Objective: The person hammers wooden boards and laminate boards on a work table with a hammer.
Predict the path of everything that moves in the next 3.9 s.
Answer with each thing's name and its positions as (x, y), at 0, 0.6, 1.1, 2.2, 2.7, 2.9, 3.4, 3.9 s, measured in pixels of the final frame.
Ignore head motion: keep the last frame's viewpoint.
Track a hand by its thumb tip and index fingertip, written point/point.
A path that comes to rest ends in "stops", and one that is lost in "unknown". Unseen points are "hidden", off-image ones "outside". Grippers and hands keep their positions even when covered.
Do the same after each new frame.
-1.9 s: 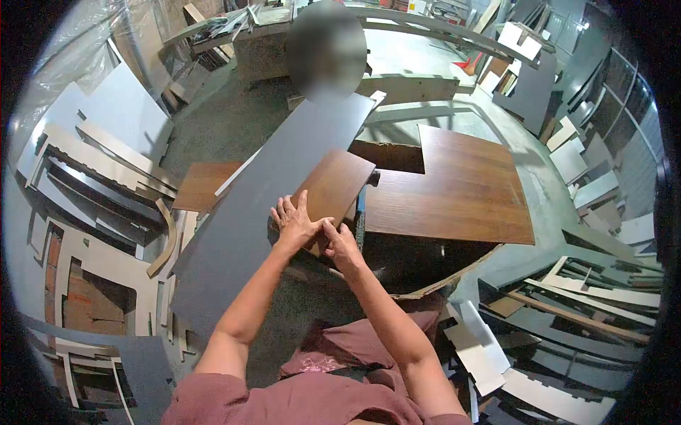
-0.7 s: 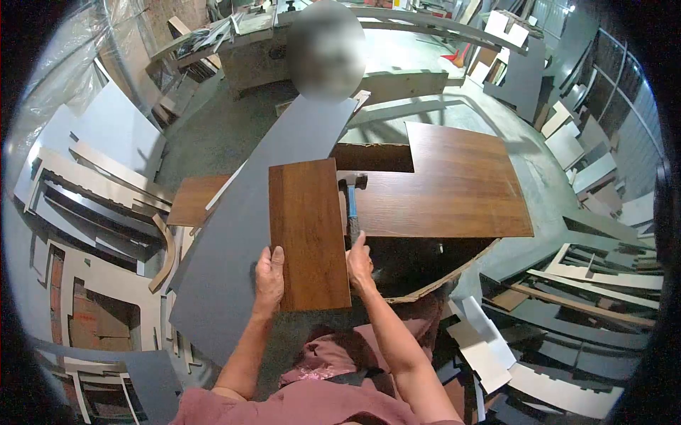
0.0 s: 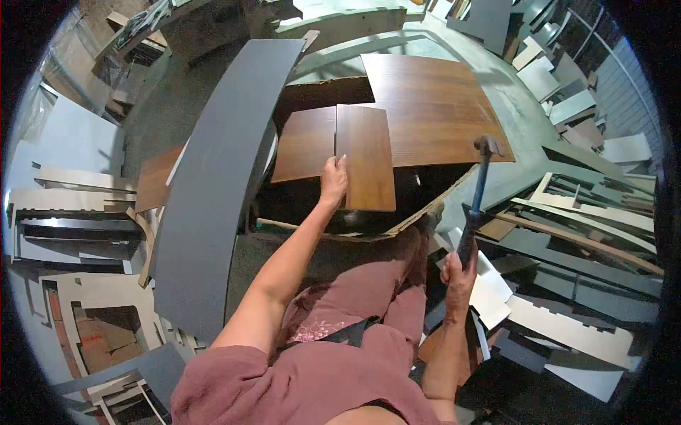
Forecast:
small brown wood-grain board: (366, 157) (354, 148) stops
claw hammer with blue and black handle: (477, 200) (418, 192) (391, 142) (392, 180) (393, 222) (387, 223) (355, 218) (300, 143)
left hand: (345, 155)/(340, 158) (342, 158)/(329, 153) (363, 201)/(363, 165) (349, 201)/(329, 174) (333, 191)/(341, 192) (331, 192)/(341, 193) (317, 188)/(339, 194) (336, 198)/(340, 198)
right hand: (453, 250)/(462, 235) (415, 244)/(423, 230) (394, 181)/(398, 175) (396, 227)/(399, 218) (393, 273)/(400, 264) (388, 276)/(397, 262) (361, 265)/(367, 254) (303, 179)/(312, 161)

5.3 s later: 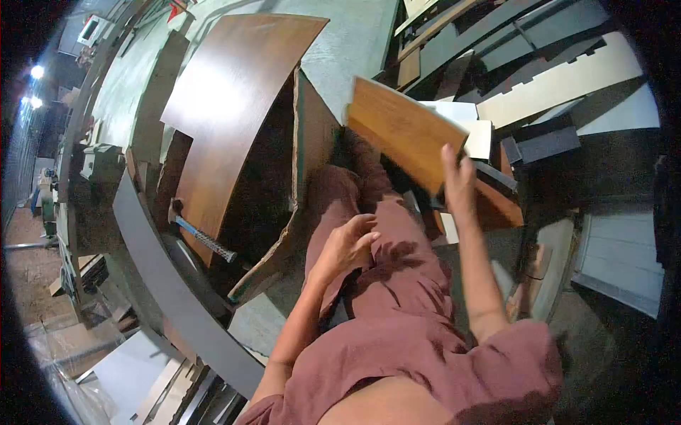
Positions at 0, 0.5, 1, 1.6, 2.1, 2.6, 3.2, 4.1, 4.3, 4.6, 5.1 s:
small brown wood-grain board: (406, 133) (435, 151) (460, 178) (410, 257) stops
claw hammer with blue and black handle: (199, 235) (199, 235) (199, 235) (199, 235) (199, 235) (199, 235) (199, 235) (199, 235) (199, 235) (170, 222) (199, 200)
long wide grey laminate board: (170, 287) (170, 287) (170, 287) (170, 287) (198, 303) (207, 297) (208, 303) (231, 258) (228, 262) (228, 260) (231, 252)
left hand: (371, 228)/(371, 217) (344, 230)/(338, 222) (346, 230)/(341, 224) (338, 240)/(327, 226) (187, 357)/(185, 362) (211, 372)/(226, 375) (219, 380)/(240, 385) (196, 348)/(213, 361) (199, 349)/(217, 360) (200, 348)/(219, 356) (203, 346)/(221, 354)
right hand: (445, 149)/(443, 150) (477, 167)/(483, 170) (479, 196)/(486, 197) (436, 199)/(440, 197) (306, 213)/(307, 210) (210, 320)/(220, 313) (205, 322)/(218, 322) (271, 246)/(275, 244) (248, 238)/(251, 234) (237, 243)/(237, 236) (264, 228)/(260, 214)

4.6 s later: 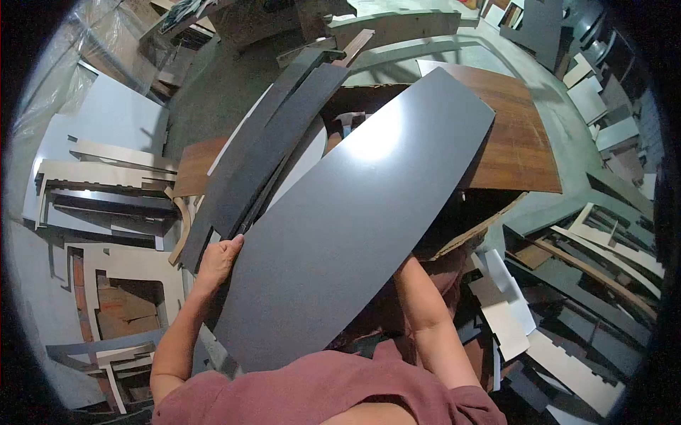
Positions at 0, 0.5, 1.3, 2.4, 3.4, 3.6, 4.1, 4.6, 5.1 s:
claw hammer with blue and black handle: (347, 125) (413, 170) (535, 281) (497, 284) (518, 304) (509, 299) (529, 284) (533, 281) (525, 287)
long wide grey laminate board: (346, 212) (353, 211) (402, 185) (391, 195) (470, 205) (470, 203) (461, 197) stops
left hand: (240, 236)/(240, 257) (243, 237)/(242, 257) (315, 194)/(306, 210) (303, 275)/(315, 282) (437, 251)/(440, 265) (437, 212)/(432, 222) (425, 223)/(430, 235) (427, 210)/(421, 223) (425, 181)/(401, 173)
right hand: (377, 221)/(381, 216) (411, 246)/(417, 233) (506, 312)/(514, 301) (464, 318)/(468, 309) (487, 326)/(490, 321) (480, 318)/(484, 317) (505, 301)/(508, 302) (514, 302)/(518, 301) (512, 317)/(516, 316)

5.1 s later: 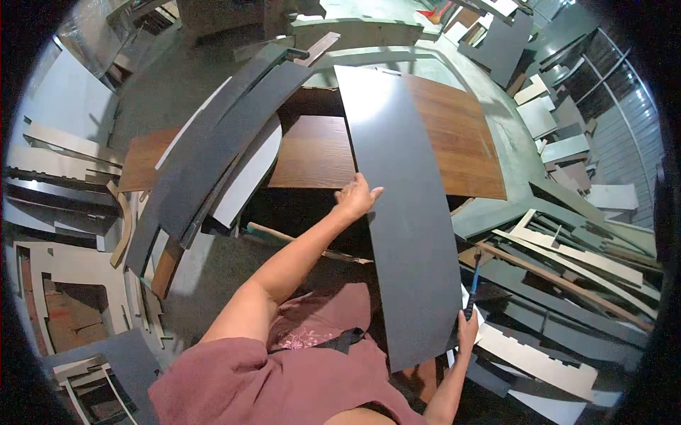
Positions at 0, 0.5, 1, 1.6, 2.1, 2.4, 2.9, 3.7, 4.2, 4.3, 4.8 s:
claw hammer with blue and black handle: (475, 284) (466, 158) (415, 100) (403, 98) (360, 89) (369, 94) (444, 141) (427, 144) (375, 131) (370, 134) (424, 163)
left hand: (379, 185)/(354, 176) (385, 139)/(366, 120) unknown
right hand: (463, 312)/(467, 311) (457, 191)/(457, 190) (408, 117)/(417, 110) (399, 120)/(408, 110) (359, 114)/(369, 103) (371, 123)/(381, 112) (436, 174)/(450, 159) (420, 172)/(433, 158) (379, 170)/(388, 152) (374, 172)/(384, 152) (418, 202)/(431, 185)

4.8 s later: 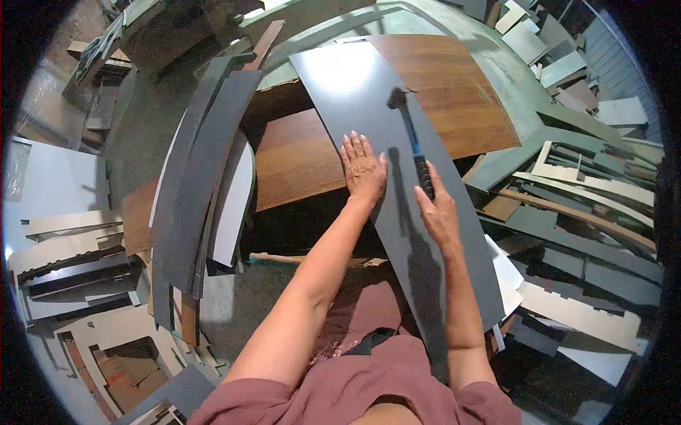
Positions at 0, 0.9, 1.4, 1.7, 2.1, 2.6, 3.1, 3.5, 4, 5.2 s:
claw hammer with blue and black handle: (413, 140) (449, 168) (386, 184) (400, 193) (468, 242) (470, 239) (434, 265) (411, 266) (485, 298) (435, 338)
long wide grey laminate board: (404, 175) (404, 175) (404, 175) (404, 175) (404, 175) (404, 175) (404, 175) (404, 175) (400, 201) (402, 206)
left hand: (381, 155)/(360, 136) (398, 223)/(387, 198) (394, 224)/(385, 198) (400, 224)/(388, 196) (400, 246)/(392, 221) (410, 266)/(393, 235) (406, 286)/(398, 256) (400, 288)/(396, 259) (411, 289)/(399, 286) (412, 281)/(410, 289)
right hand: (418, 189)/(429, 163) (446, 209)/(458, 187) (401, 232)/(409, 201) (411, 245)/(420, 214) (454, 286)/(470, 265) (458, 278)/(477, 259) (433, 310)/(448, 285) (413, 314)/(426, 286) (464, 334)/(483, 317) (427, 378)/(444, 357)

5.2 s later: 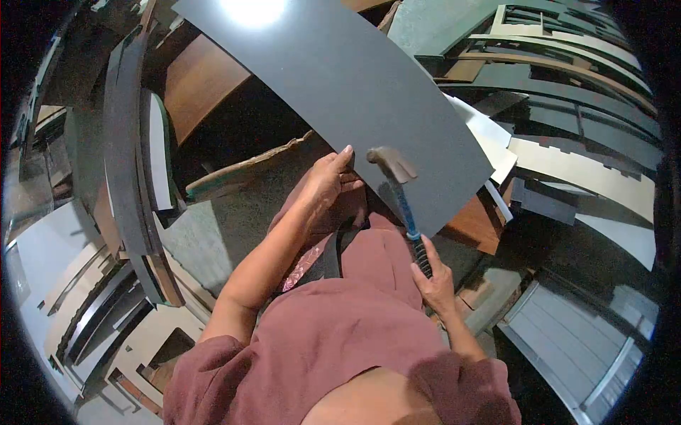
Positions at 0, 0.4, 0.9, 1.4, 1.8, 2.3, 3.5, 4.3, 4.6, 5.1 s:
claw hammer with blue and black handle: (405, 210) (412, 206) (450, 181) (444, 172) (456, 168) (427, 158) (192, 88) (204, 96) stops
long wide grey laminate board: (346, 90) (344, 88) (333, 82) (305, 68) (296, 58) (293, 58) (278, 35) (293, 34) (339, 69) (415, 92)
left hand: (349, 146)/(354, 159) (338, 141)/(341, 154) (359, 176)/(362, 186) (329, 170)/(336, 179) (301, 145)/(311, 150) (307, 150)/(318, 155) (296, 164)/(314, 157) (326, 169)/(338, 185) (300, 126)/(328, 137) (375, 123)/(387, 126)
right hand: (414, 266)/(425, 233) (415, 262)/(429, 231) (437, 239)/(456, 213) (432, 230)/(450, 204) (442, 227)/(460, 202) (422, 214)/(439, 186) (221, 115)/(203, 97) (389, 45)/(398, 63) (454, 95)/(457, 113) (536, 182)/(530, 192)

